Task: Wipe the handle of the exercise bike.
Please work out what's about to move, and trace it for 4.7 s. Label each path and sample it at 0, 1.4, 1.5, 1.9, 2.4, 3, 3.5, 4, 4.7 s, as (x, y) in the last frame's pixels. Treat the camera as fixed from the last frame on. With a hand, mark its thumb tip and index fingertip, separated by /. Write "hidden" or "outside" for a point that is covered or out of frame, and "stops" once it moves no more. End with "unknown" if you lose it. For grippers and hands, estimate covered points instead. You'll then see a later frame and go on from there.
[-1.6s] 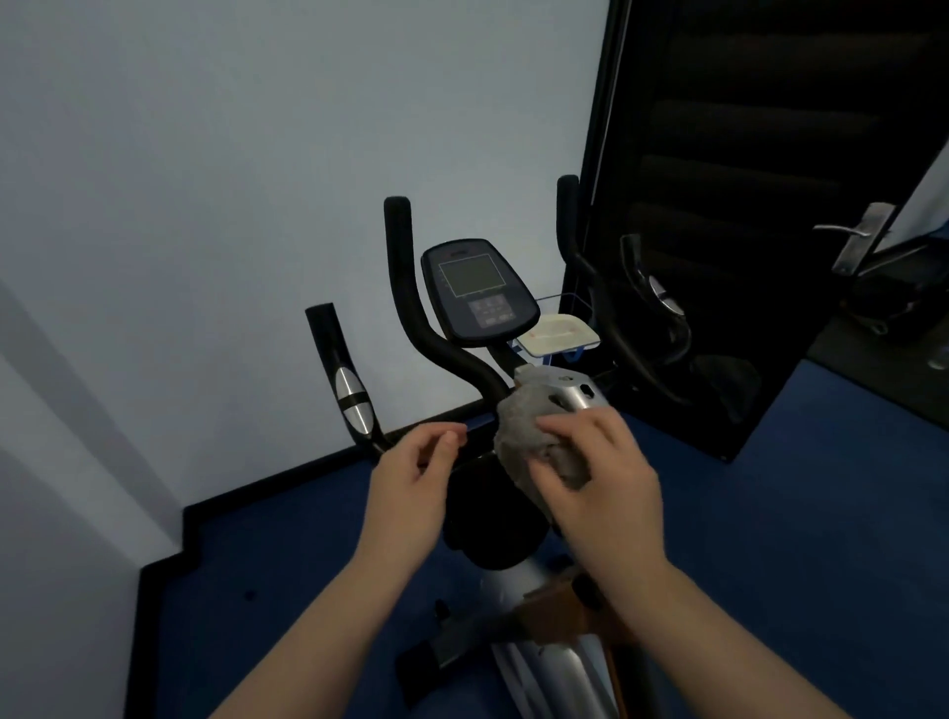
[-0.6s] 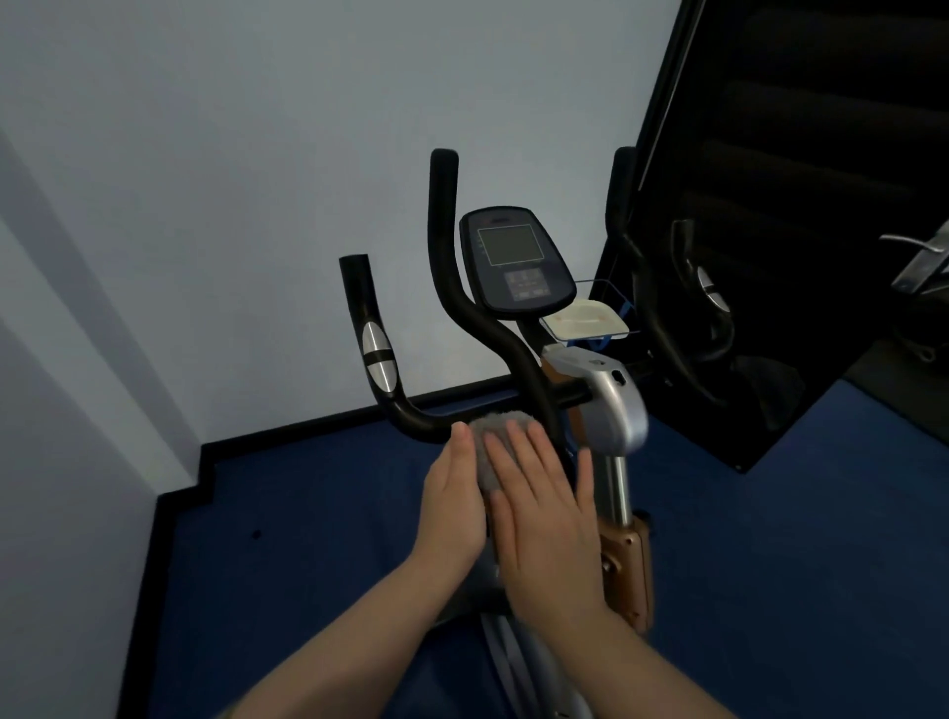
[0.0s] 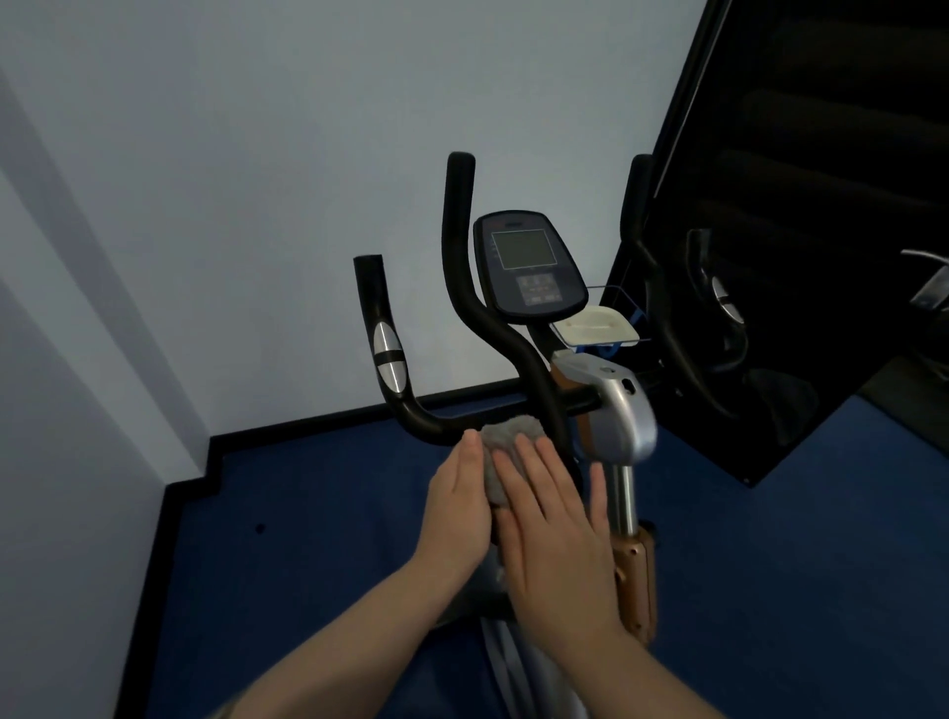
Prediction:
gray cleaning cloth: (504, 445) (489, 441) (500, 450) (500, 466) (489, 431) (546, 423) (545, 432) (555, 433) (598, 364)
left hand: (474, 432)/(515, 438) (462, 430)/(515, 446) (462, 431)/(515, 443) (458, 433)/(514, 441) (460, 430)/(519, 453) (499, 411)/(536, 438) (489, 407)/(528, 433) (486, 410)/(523, 432) (483, 378)/(501, 384)
right hand: (508, 500)/(504, 448) (499, 489)/(492, 436) (496, 515)/(492, 456) (501, 511)/(499, 459) (486, 454)/(490, 418) (555, 426)/(557, 398) (541, 424)/(526, 417) (557, 433)/(544, 421) (608, 361)/(598, 350)

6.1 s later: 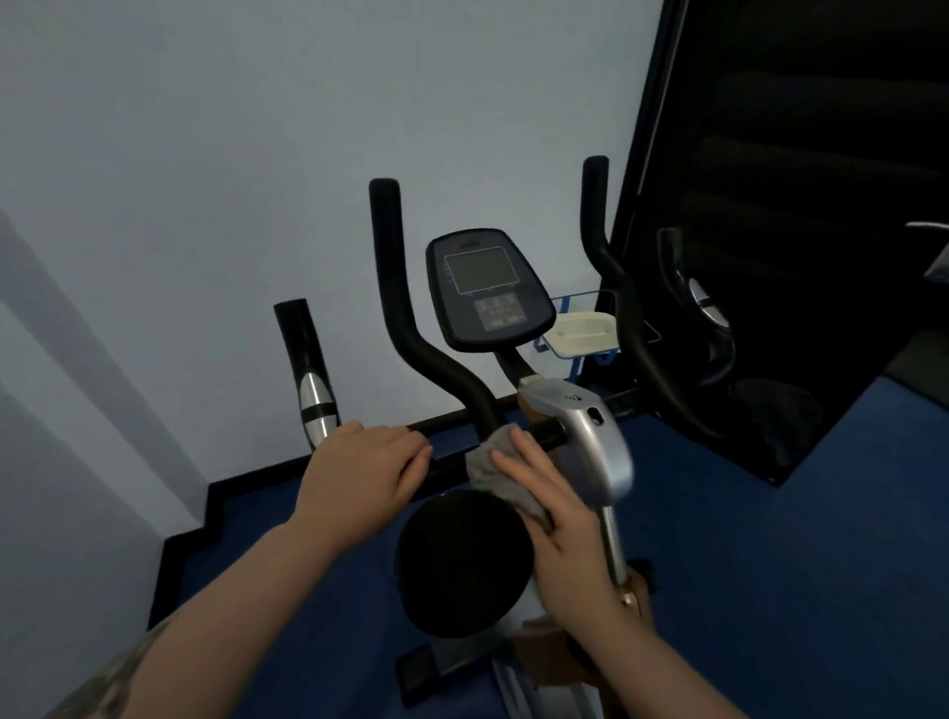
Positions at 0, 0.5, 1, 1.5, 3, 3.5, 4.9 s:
gray cleaning cloth: (495, 465) (528, 408) (528, 426) (487, 419) (507, 421) (537, 465) (487, 424)
right hand: (508, 498)/(495, 450) (531, 431)/(531, 392) (530, 442)/(525, 404) (485, 405)/(485, 376) (493, 415)/(493, 385) (543, 458)/(528, 433) (484, 430)/(480, 388)

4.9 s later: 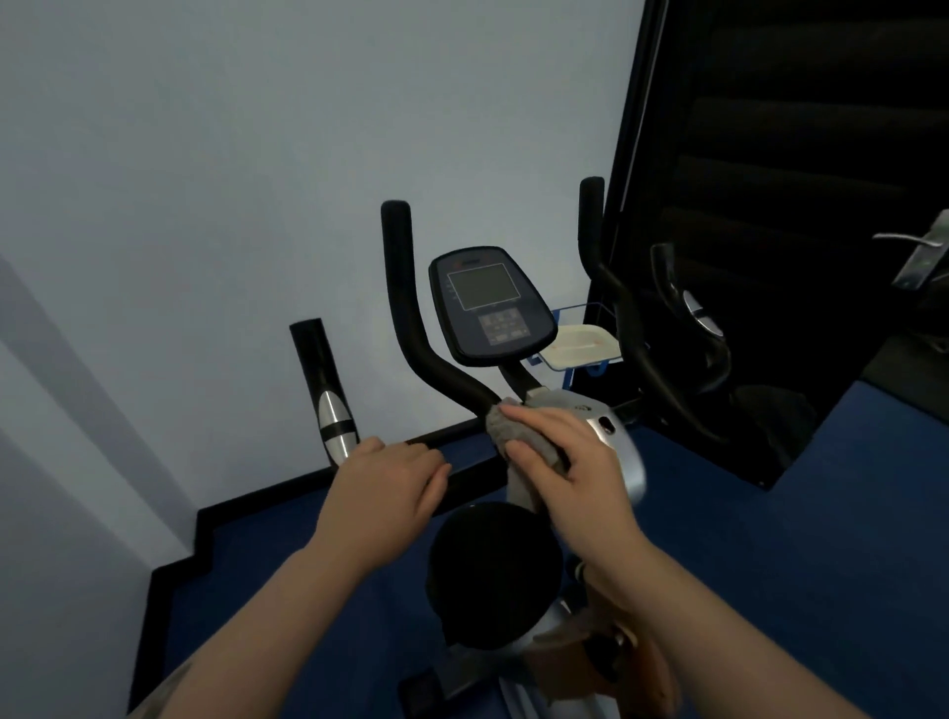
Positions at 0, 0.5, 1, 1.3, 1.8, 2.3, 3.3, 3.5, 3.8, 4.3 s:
gray cleaning cloth: (510, 436) (454, 455) (451, 466) (445, 470) (419, 477) (419, 513) (417, 521) (377, 515) (387, 525) hidden
left hand: (443, 462)/(428, 487) (375, 445)/(389, 454) (356, 424)/(370, 443) stops
right hand: (507, 441)/(502, 401) (447, 452)/(446, 421) (446, 458)/(450, 439) (444, 465)/(453, 445) (414, 477)/(423, 448) (415, 478)/(421, 456) (417, 502)/(422, 472) (384, 498)/(376, 465) (387, 499)/(389, 461) (367, 468)/(386, 461)

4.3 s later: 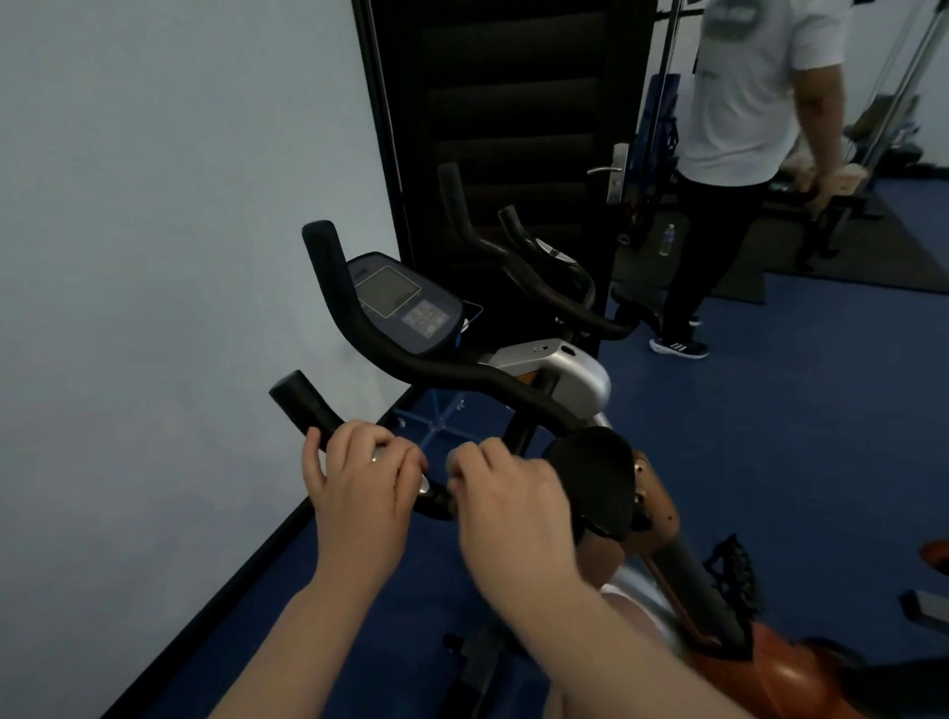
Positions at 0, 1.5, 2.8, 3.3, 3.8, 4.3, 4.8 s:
gray cleaning cloth: hidden (514, 458) (472, 526) (439, 456) (367, 475) (471, 669) outside
left hand: (402, 452)/(413, 471) (396, 452)/(411, 474) (397, 444)/(402, 426) (360, 447)/(292, 394) (297, 437)/(274, 386) (388, 608)/(409, 570) (520, 695)/(526, 715)
right hand: (447, 477)/(451, 465) (493, 453)/(480, 424) (436, 503)/(419, 465) (403, 430)/(383, 392) (337, 429)/(348, 428) (447, 675)/(434, 629) (551, 714)/outside

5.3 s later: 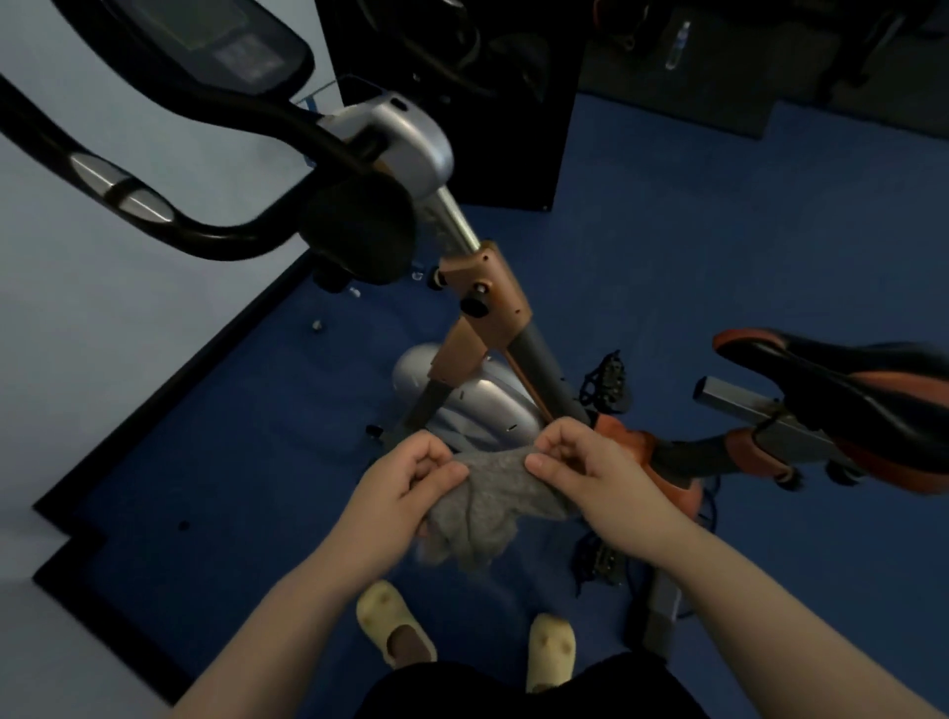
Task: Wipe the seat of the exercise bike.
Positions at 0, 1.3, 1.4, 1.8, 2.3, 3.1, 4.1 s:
gray cleaning cloth: (485, 501) (709, 713) outside outside outside outside outside
left hand: (461, 465)/(453, 482) (686, 652)/(690, 641) (712, 664)/(712, 651) outside outside outside outside
right hand: (524, 455)/(529, 462) outside/(741, 654) outside/(816, 659) outside outside outside outside

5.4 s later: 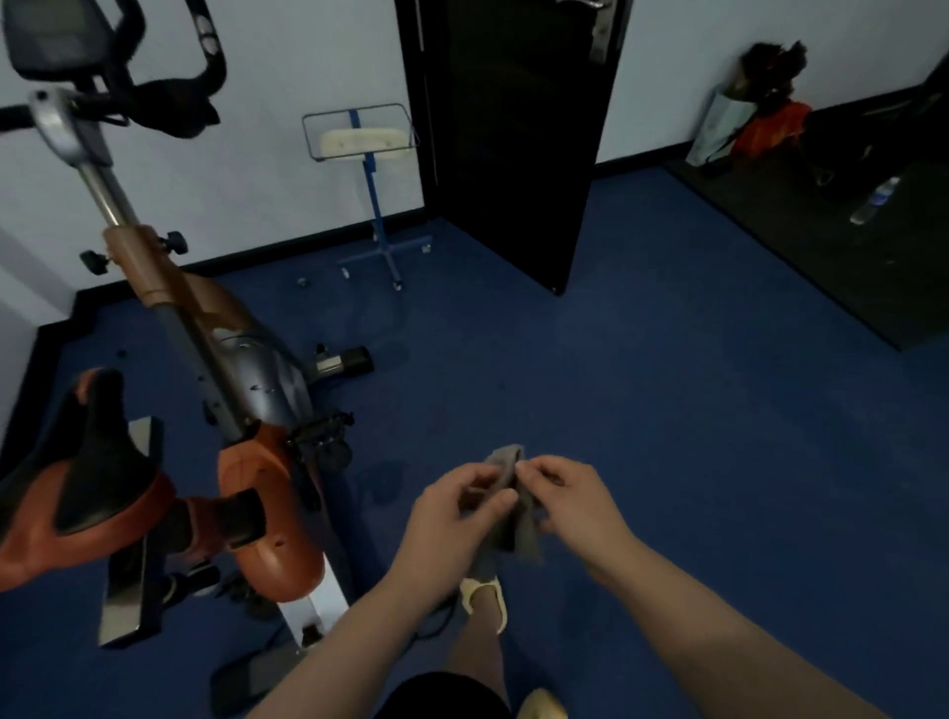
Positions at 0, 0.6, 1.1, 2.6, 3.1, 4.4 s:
gray cleaning cloth: (512, 501) (488, 322) (471, 222) (236, 134) (196, 155) (179, 112)
left hand: (507, 490)/(512, 472) (470, 328)/(466, 312) (452, 217)/(452, 219) (167, 164)/(168, 154) (155, 178)/(158, 160) (166, 121)/(141, 95)
right hand: (518, 461)/(506, 484) (483, 290)/(479, 304) (475, 194)/(472, 200) (237, 110)/(236, 116) (214, 143)/(201, 148) (166, 89)/(170, 93)

